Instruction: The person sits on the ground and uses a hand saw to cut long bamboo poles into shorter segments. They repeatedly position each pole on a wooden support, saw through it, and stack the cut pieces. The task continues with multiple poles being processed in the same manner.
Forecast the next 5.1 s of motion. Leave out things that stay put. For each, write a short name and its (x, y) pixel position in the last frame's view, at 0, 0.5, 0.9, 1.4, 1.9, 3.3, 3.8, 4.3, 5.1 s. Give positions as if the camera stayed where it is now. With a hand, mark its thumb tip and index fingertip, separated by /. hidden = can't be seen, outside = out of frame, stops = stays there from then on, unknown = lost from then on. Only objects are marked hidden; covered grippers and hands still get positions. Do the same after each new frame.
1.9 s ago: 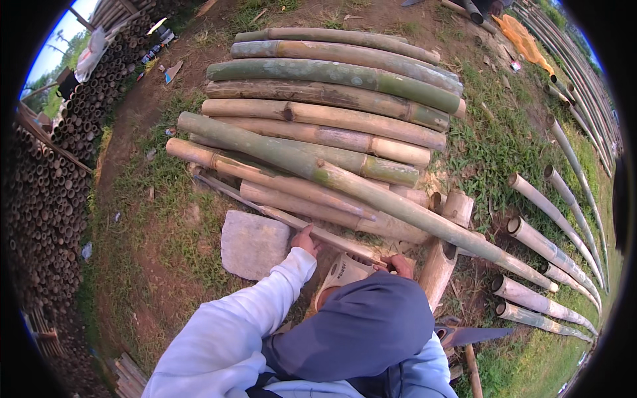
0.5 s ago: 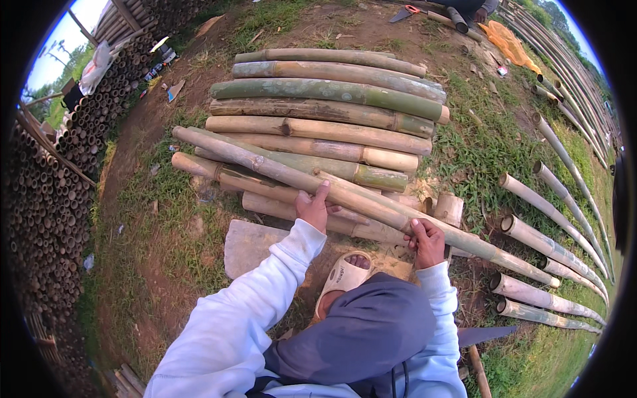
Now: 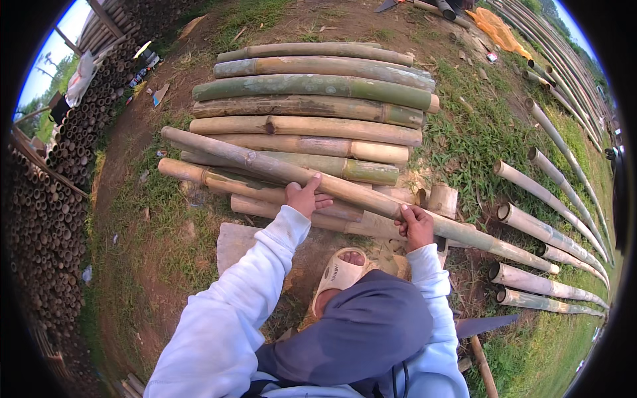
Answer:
hand saw: (481, 325) (481, 325) (481, 325) (475, 325) (473, 326) (448, 270) (435, 274) (428, 289) (445, 257)
long green bamboo pole: (383, 202) (440, 223) (423, 216) (464, 233) (473, 237) (455, 232) stops
thin brown bamboo measuring stick: (282, 170) (293, 174) (280, 166) (296, 167) (305, 175) (313, 182) stops
left hand: (315, 172)/(316, 183) (356, 213)/(356, 182) (350, 211)/(352, 181) (349, 206)/(349, 176) (368, 214)/(367, 187) (386, 222)/(381, 200) (385, 221)/(380, 202) (383, 221)/(379, 200) (383, 220)/(385, 201)
right hand: (401, 203)/(396, 209) (395, 201)/(397, 202) (449, 290)/(454, 285) (424, 318)/(436, 319) (418, 316)/(428, 317) (405, 322)/(411, 325) (393, 328)/(401, 323) (386, 351)/(394, 338) (402, 307)/(406, 303)

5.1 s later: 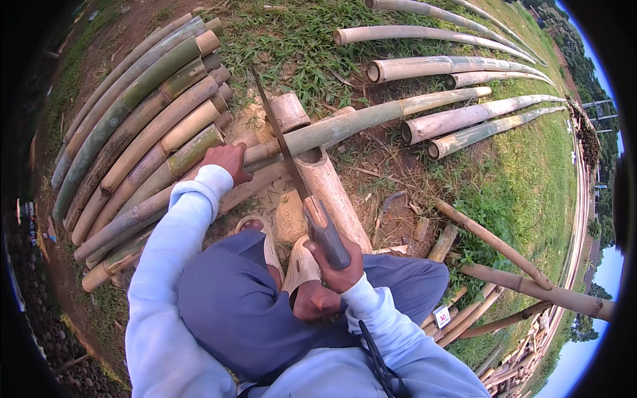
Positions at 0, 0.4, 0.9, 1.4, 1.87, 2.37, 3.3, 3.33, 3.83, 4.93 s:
hand saw: (299, 181) (294, 153) (302, 183) (316, 218) (318, 225) (317, 225) (301, 188) (309, 209) (303, 182) (291, 160)
right hand: (314, 250)/(317, 241) (308, 216)/(312, 212) (319, 249)/(319, 238) (340, 291)/(341, 281) (344, 302)/(342, 286) (341, 299)/(339, 283) (319, 252)/(319, 239) (326, 270)/(325, 255) (321, 245)/(324, 239) (306, 223)/(309, 214)

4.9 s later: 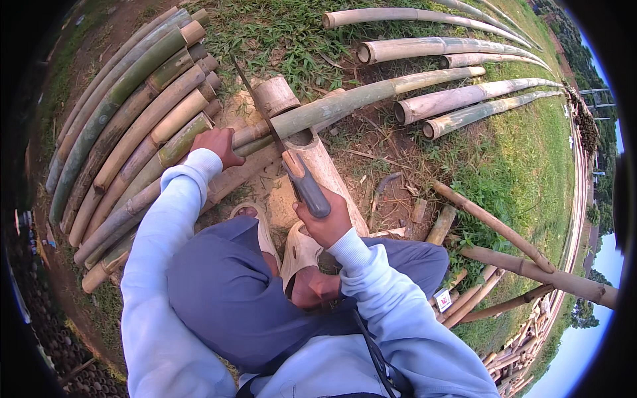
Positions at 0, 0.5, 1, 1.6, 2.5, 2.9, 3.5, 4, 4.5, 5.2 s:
hand saw: (280, 145) (281, 149) (283, 149) (283, 149) (316, 211) (310, 201) (313, 206) (320, 214) (311, 203) (303, 184)
long green bamboo pole: (301, 118) (300, 120) (284, 128) (294, 124) (292, 125) (294, 123) (295, 124) (298, 121) (295, 124) (295, 126)
thin brown bamboo measuring stick: (152, 193) (153, 194) (159, 242) (233, 197) stops
left hand: (238, 160)/(225, 143) (239, 160)/(225, 140) (241, 207)/(232, 191) (246, 153)/(243, 138) (245, 163)/(238, 145) (245, 160)/(238, 143) (246, 163)/(239, 147) (244, 159)/(235, 143) (245, 163)/(236, 145) (249, 168)/(246, 141)
right hand: (298, 208)/(300, 198) (306, 203)/(309, 200) (305, 207)/(307, 200) (307, 218)/(309, 207) (354, 294)/(351, 277) (342, 277)/(343, 264) (351, 290)/(351, 283) (362, 301)/(363, 292) (347, 283)/(345, 266) (338, 272)/(339, 262)

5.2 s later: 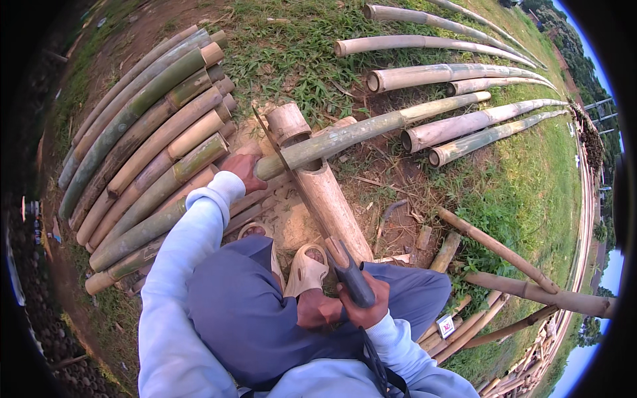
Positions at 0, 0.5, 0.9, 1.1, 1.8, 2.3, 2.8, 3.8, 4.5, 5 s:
hand saw: (312, 207) (371, 198) (330, 200) (327, 205) (313, 199) (311, 206) (310, 206) (317, 225) (296, 178) (304, 201)
right hand: (341, 293)/(343, 284) (386, 293)/(392, 283) (362, 286)/(368, 278) (353, 286)/(360, 279) (344, 278)/(349, 268) (340, 284)/(345, 275) (338, 287)/(340, 277) (344, 298)/(342, 283) (314, 237)/(315, 231) (326, 270)/(323, 255)

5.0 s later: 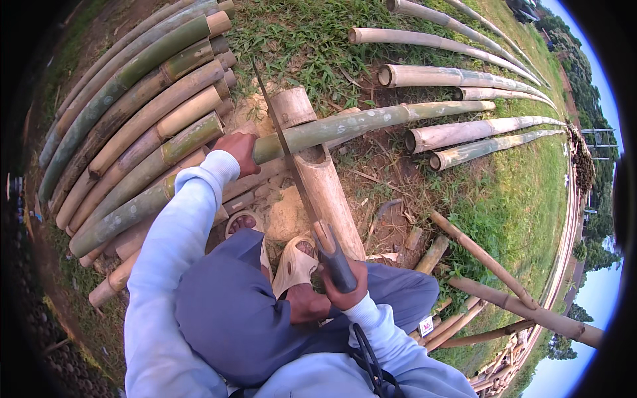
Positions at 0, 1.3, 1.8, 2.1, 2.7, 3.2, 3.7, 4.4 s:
hand saw: (304, 194) (307, 192) (315, 216) (309, 207) (311, 215) (319, 227) (312, 213) (309, 198)
right hand: (322, 269)/(320, 253) (324, 266)/(326, 256) (335, 297)/(336, 287) (328, 292)/(331, 280) (329, 299)/(330, 282) (338, 308)/(339, 293) (336, 302)/(334, 288) (331, 280)/(331, 259)

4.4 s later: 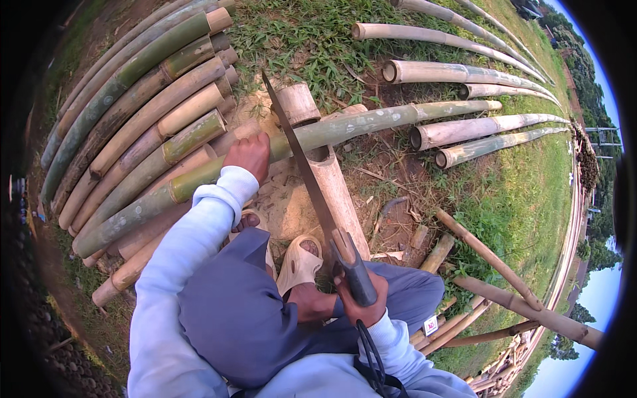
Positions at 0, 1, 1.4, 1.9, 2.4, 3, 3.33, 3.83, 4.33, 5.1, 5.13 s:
hand saw: (317, 197) (311, 193) (315, 198) (338, 179) (435, 191) (468, 230) (453, 219) (422, 207) (421, 209) (422, 213) (424, 214)
long green bamboo pole: (311, 136) (318, 130) (319, 128) (401, 113) (401, 113) (401, 113) (417, 109) (427, 107) (393, 113) (251, 153) (251, 154)
short green bamboo segment: hidden hidden hidden (158, 211) (124, 144) (138, 144) (134, 150) stops
left hand: (257, 156)/(256, 147) (265, 166)/(260, 141) (264, 166)/(257, 144) (261, 178)/(254, 159) (202, 115)/(195, 87) (228, 116)/(229, 83) (322, 147)/(330, 116) (328, 135)/(327, 112) (252, 167)/(248, 135) (109, 243)/(99, 222) (108, 242)/(97, 222)
right hand: (337, 281)/(338, 259) (326, 264)/(329, 258) (330, 274)/(334, 266) (352, 279)/(358, 270) (415, 266)/(417, 269) (427, 261)/(434, 258) (403, 229)/(419, 226) (364, 233)/(374, 226) (367, 228)/(374, 221) (376, 235)/(381, 224) (379, 235)/(383, 225)

